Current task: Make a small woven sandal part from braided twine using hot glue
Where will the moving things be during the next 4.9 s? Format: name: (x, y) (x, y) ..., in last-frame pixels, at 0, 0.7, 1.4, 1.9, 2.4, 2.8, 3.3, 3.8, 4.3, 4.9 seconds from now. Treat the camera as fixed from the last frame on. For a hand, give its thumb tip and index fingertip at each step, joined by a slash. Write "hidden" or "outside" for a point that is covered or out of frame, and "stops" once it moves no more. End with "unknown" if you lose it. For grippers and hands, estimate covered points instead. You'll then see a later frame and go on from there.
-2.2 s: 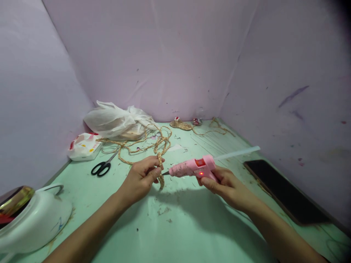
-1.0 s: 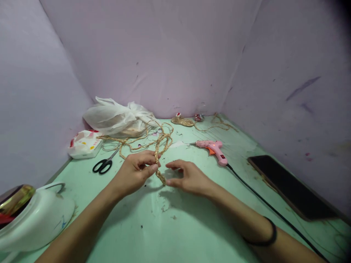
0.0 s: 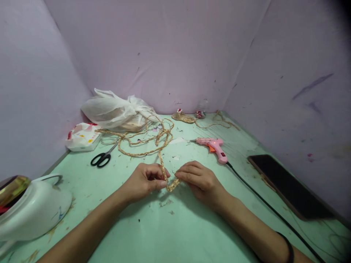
braided twine with folded end: (171, 184) (174, 187) (178, 191) (177, 191) (166, 170) (170, 171) (178, 188) (164, 191) (165, 196) (167, 196)
left hand: (169, 185)/(163, 187) (175, 188)/(174, 190) (180, 197)/(184, 198) (176, 200)/(178, 200) (174, 182)/(174, 174) (177, 185)/(176, 182) (175, 195)/(179, 198) (160, 201)/(159, 194) (158, 201)/(162, 198) (156, 201)/(163, 204)
right hand: (188, 177)/(174, 178) (187, 177)/(173, 174) (185, 181)/(172, 176) (183, 165)/(177, 174) (171, 191)/(169, 183) (172, 190)/(172, 193) (185, 172)/(182, 171) (176, 179)/(178, 179) (173, 196)/(168, 196) (177, 195)/(167, 198)

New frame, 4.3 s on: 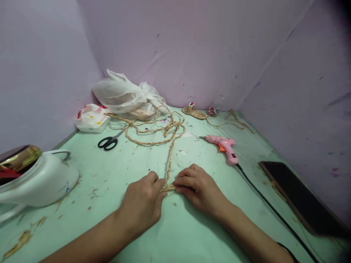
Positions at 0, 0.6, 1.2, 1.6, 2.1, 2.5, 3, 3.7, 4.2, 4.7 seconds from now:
pink hot glue gun: (224, 145) (224, 145) (224, 145) (224, 145) (224, 145) (224, 145) (224, 145) (224, 145) (225, 145) (235, 142)
braided twine with folded end: (169, 187) (171, 187) (173, 184) (172, 171) (173, 170) (169, 187) (171, 172) (167, 189) (173, 188) (173, 188)
left hand: (162, 190)/(165, 188) (160, 190)/(166, 194) (171, 191)/(169, 195) (172, 191)/(169, 195) (172, 191)/(170, 196) (165, 190)/(168, 188) (169, 192)/(167, 196) (156, 192)/(158, 188) (157, 191)/(159, 192) (156, 189)/(159, 192)
right hand: (177, 188)/(172, 187) (182, 188)/(171, 189) (182, 191)/(176, 192) (182, 192)/(179, 197) (182, 193)/(183, 199) (182, 192)/(175, 193) (181, 193)/(178, 198) (179, 192)/(172, 193) (221, 147)/(228, 152) (228, 154)/(229, 152)

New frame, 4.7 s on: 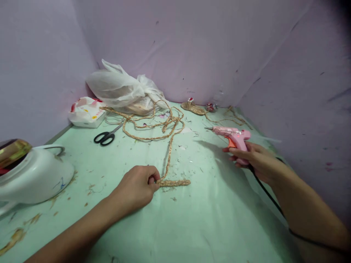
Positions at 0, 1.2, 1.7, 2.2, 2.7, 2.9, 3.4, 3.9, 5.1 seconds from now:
pink hot glue gun: (234, 137) (217, 154) (196, 162) (203, 160) (197, 162) (214, 163) (203, 176) (197, 177) (198, 176)
braided twine with folded end: (172, 183) (172, 181) (173, 183) (175, 181) (172, 178) (170, 173) (164, 175) stops
left hand: (154, 184)/(158, 187) (156, 181)/(155, 182) (159, 187)/(158, 181) (158, 170)/(155, 175) (163, 179)/(159, 178) (158, 175)/(156, 176) (161, 176)/(158, 177) (160, 176)/(158, 169) (158, 177)/(158, 169)
right hand: (227, 149)/(228, 147) (200, 178)/(201, 174) (190, 184)/(191, 180) (191, 183)/(192, 180) (189, 181)/(189, 175) (206, 185)/(204, 177) (205, 190)/(199, 191) (199, 193)/(196, 194) (201, 192)/(200, 196)

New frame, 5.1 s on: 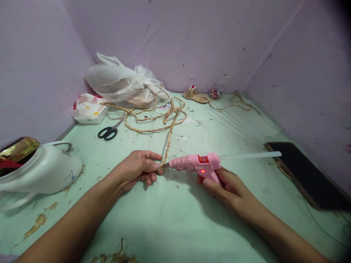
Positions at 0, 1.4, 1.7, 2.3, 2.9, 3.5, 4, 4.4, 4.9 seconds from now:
pink hot glue gun: (200, 164) (211, 162) (212, 162) (214, 160) (216, 160) (218, 159) (221, 158) stops
braided twine with folded end: (164, 166) (169, 164) stops
right hand: (203, 179)/(202, 183) (214, 177)/(219, 188) (214, 176)/(216, 184) (217, 175)/(210, 178) (218, 174)/(215, 179) (220, 173)/(217, 179) (223, 173)/(223, 180) (224, 171)/(225, 177) (226, 172)/(228, 180)

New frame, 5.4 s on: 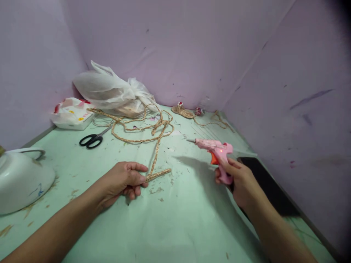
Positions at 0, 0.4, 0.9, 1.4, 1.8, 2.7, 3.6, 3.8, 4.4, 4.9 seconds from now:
pink hot glue gun: (218, 151) (202, 136) (204, 145) stops
braided twine with folded end: (157, 175) (157, 176) (154, 176) (152, 176) (154, 176) (154, 178) (157, 179) (158, 183) (161, 184) (160, 186)
left hand: (149, 178)/(145, 170) (149, 180)/(145, 174) (146, 179)/(139, 175) (141, 181)/(136, 178) (143, 180)/(137, 177) (142, 181)/(138, 175) (146, 183)/(150, 175) (147, 185)/(152, 184) (155, 188)/(155, 186) (155, 188)/(155, 191)
right hand: (218, 157)/(215, 162) (202, 136)/(201, 142) (168, 148)/(151, 148) (172, 164)/(169, 169) (174, 168)/(165, 172) (171, 173)/(166, 176) (164, 187)/(160, 175) (167, 188)/(163, 184) (170, 189)/(164, 182) (169, 188)/(165, 187)

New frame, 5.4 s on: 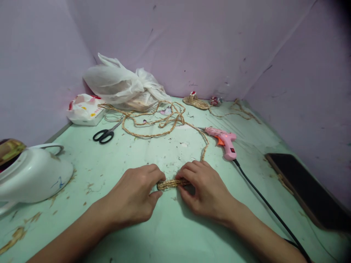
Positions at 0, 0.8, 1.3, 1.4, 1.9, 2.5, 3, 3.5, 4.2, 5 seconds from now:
braided twine with folded end: (171, 184) (172, 184) (175, 183) (174, 184) (174, 185) (175, 185) (183, 183) (185, 182) (176, 183) (179, 183)
left hand: (159, 191)/(164, 187) (163, 188)/(165, 192) (168, 187)/(167, 189) (168, 186)/(169, 190) (166, 189)/(167, 189) (168, 189)/(169, 187) (172, 185)/(172, 188) (179, 184)/(179, 188) (163, 187)/(171, 175) (169, 173)/(167, 170)
right hand: (183, 187)/(177, 184) (180, 186)/(174, 188) (184, 186)/(180, 181) (184, 187)/(180, 184) (186, 186)/(181, 187) (187, 187)/(183, 185) (195, 184)/(194, 180) (195, 183)/(190, 181) (192, 189)/(184, 174) (183, 187)/(178, 184)

